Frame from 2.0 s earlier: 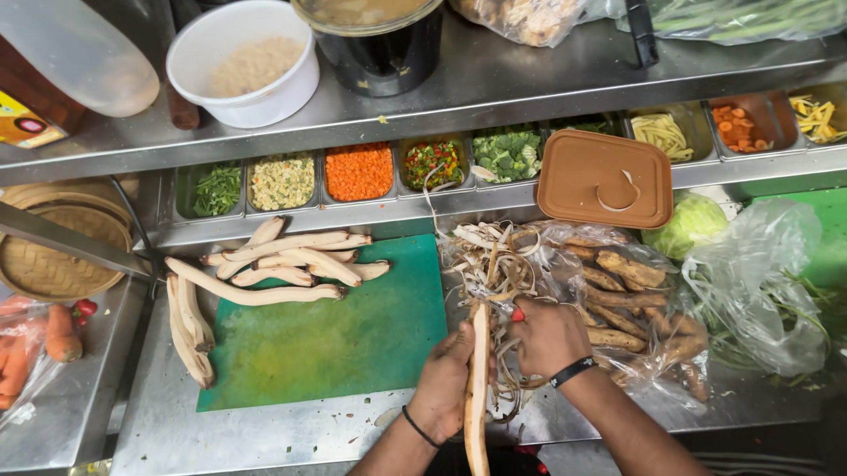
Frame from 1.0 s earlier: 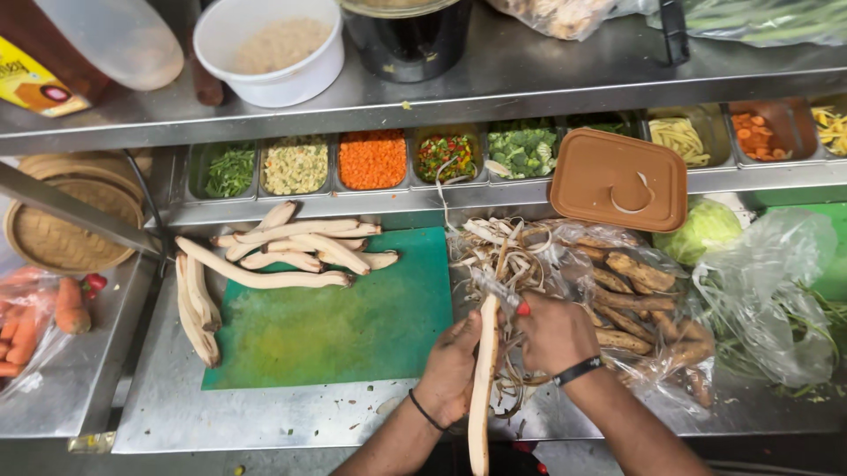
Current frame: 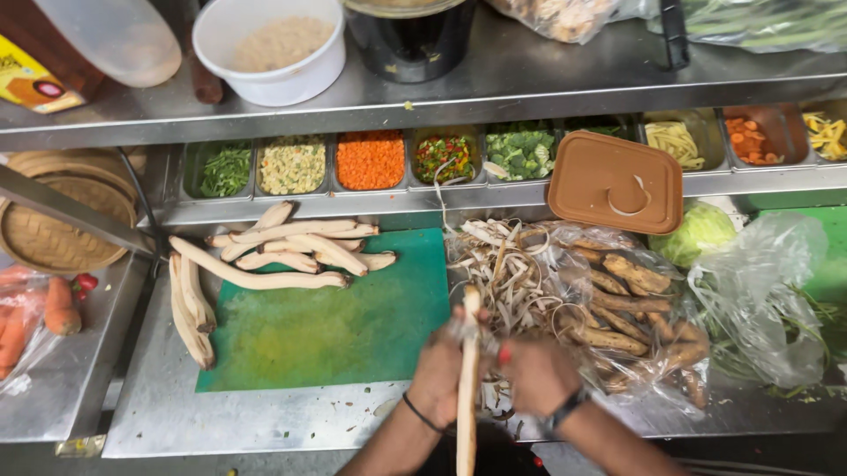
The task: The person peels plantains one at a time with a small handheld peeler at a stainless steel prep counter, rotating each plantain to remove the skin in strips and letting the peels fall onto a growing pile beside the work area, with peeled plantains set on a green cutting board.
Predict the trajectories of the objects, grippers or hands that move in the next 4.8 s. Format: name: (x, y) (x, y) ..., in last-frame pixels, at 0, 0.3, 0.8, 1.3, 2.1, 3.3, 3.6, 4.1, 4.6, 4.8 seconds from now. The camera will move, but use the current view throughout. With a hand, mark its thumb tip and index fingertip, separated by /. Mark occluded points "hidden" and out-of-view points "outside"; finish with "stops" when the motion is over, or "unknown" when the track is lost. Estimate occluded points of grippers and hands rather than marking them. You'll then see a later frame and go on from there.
red-handled metal peeler: (495, 349) (497, 444) (504, 296) (519, 422) hidden (521, 355) (500, 296) (511, 409) (529, 341) (522, 354)
long slender pale plantain: (468, 381) (440, 336) (478, 384) (444, 362) (445, 371) (457, 376) (470, 378) (454, 370) (467, 357) (478, 364)
left hand: (457, 308)/(483, 321) (416, 280)/(444, 285) (466, 312)/(486, 324) (420, 297)/(447, 301) (414, 310)/(435, 318) (431, 304)/(453, 312) (453, 305)/(476, 311) (438, 302)/(461, 307) (465, 308)/(484, 313) (463, 340)/(491, 355)
right hand: (509, 379)/(509, 373) (514, 449)/(512, 441) (525, 341)/(520, 329) (527, 441)/(526, 435) (514, 455)/(524, 452) (535, 402)/(527, 401) (522, 337)/(512, 324) (521, 437)/(516, 431) (525, 365)/(516, 362) (528, 394)/(516, 380)

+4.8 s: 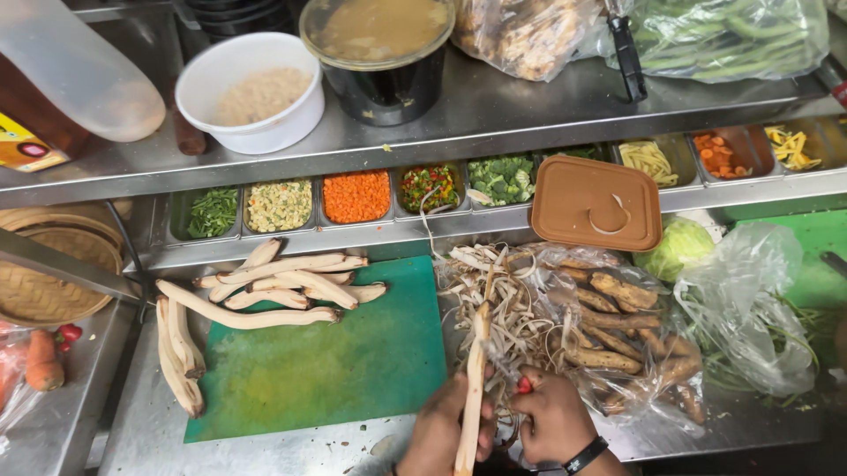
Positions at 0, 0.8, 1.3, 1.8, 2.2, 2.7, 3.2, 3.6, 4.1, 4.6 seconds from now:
red-handled metal peeler: (517, 379) (471, 316) (496, 313) (460, 465) (465, 359) (474, 374) (482, 350) (493, 398) (513, 395) (506, 401)
long slender pale plantain: (474, 393) (423, 396) (427, 389) (423, 355) (434, 331) (433, 316) (425, 321) (406, 305) (298, 272) (348, 268)
left hand: (457, 369)/(486, 383) (407, 385)/(427, 381) (412, 375)/(436, 369) (406, 324)/(429, 325) (410, 300)/(431, 303) (418, 288)/(431, 294) (396, 286)/(423, 293) (375, 276)/(401, 283) (296, 281)/(308, 277) (494, 369)/(492, 353)
right hand: (526, 421)/(513, 407) (483, 360)/(475, 351) (498, 351)/(486, 337) (467, 449)/(474, 443) (491, 394)/(483, 389) (496, 387)/(494, 382) (507, 390)/(493, 382) (500, 427)/(490, 422) (525, 426)/(513, 415) (520, 438)/(507, 416)

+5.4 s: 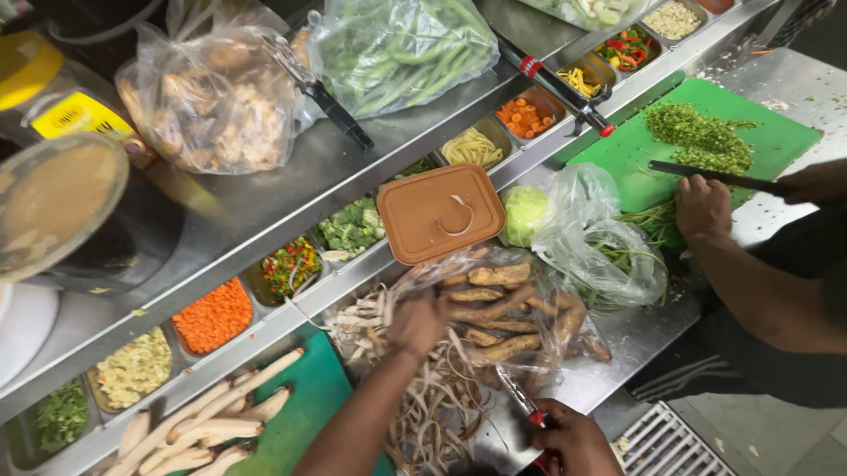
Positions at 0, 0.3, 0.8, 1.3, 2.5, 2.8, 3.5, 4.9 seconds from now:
red-handled metal peeler: (528, 406) (554, 414) (549, 392) (549, 390) (510, 372) (449, 360) (417, 345) (402, 351)
short thick plantain: hidden hidden hidden hidden (417, 377) (421, 429) (385, 423) (371, 418)
left hand: (445, 303)/(438, 297) (444, 379)/(425, 328) (451, 345)/(438, 302) (450, 355)/(447, 338) (394, 339)/(414, 337) (389, 375)/(426, 388) (348, 374)/(381, 378) (338, 376)/(369, 374)
right hand: (539, 443)/(535, 414) (565, 448)/(558, 423) (578, 444)/(555, 430) (578, 441)/(554, 427) (512, 407)/(499, 404) (478, 397)/(461, 384) (447, 379)/(437, 375) (430, 385)/(413, 379)

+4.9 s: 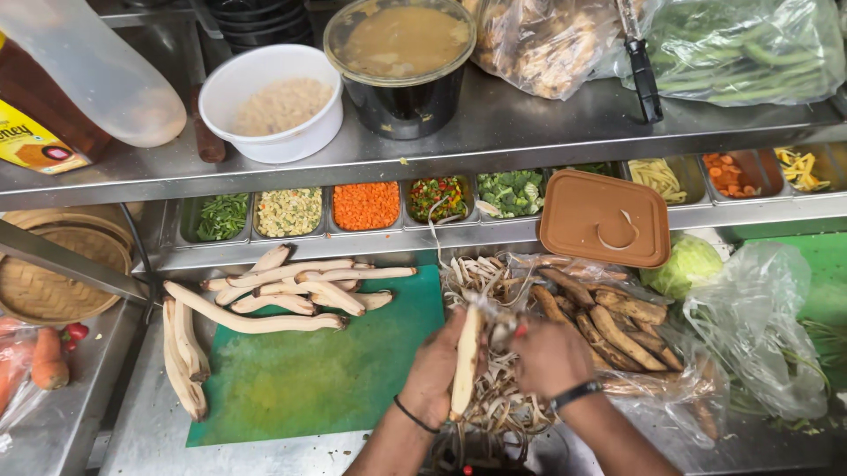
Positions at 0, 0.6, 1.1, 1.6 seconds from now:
red-handled metal peeler: (510, 323) (491, 386) (482, 429) (489, 373)
short thick plantain: (467, 361) (458, 348) (447, 336) (460, 359)
left hand: (457, 311)/(481, 324) (442, 301)/(471, 314) (429, 292)/(459, 305) (449, 308)/(475, 322)
right hand: (522, 366)/(507, 352) (510, 421)/(496, 412) (502, 452)/(496, 447) (510, 406)/(505, 398)

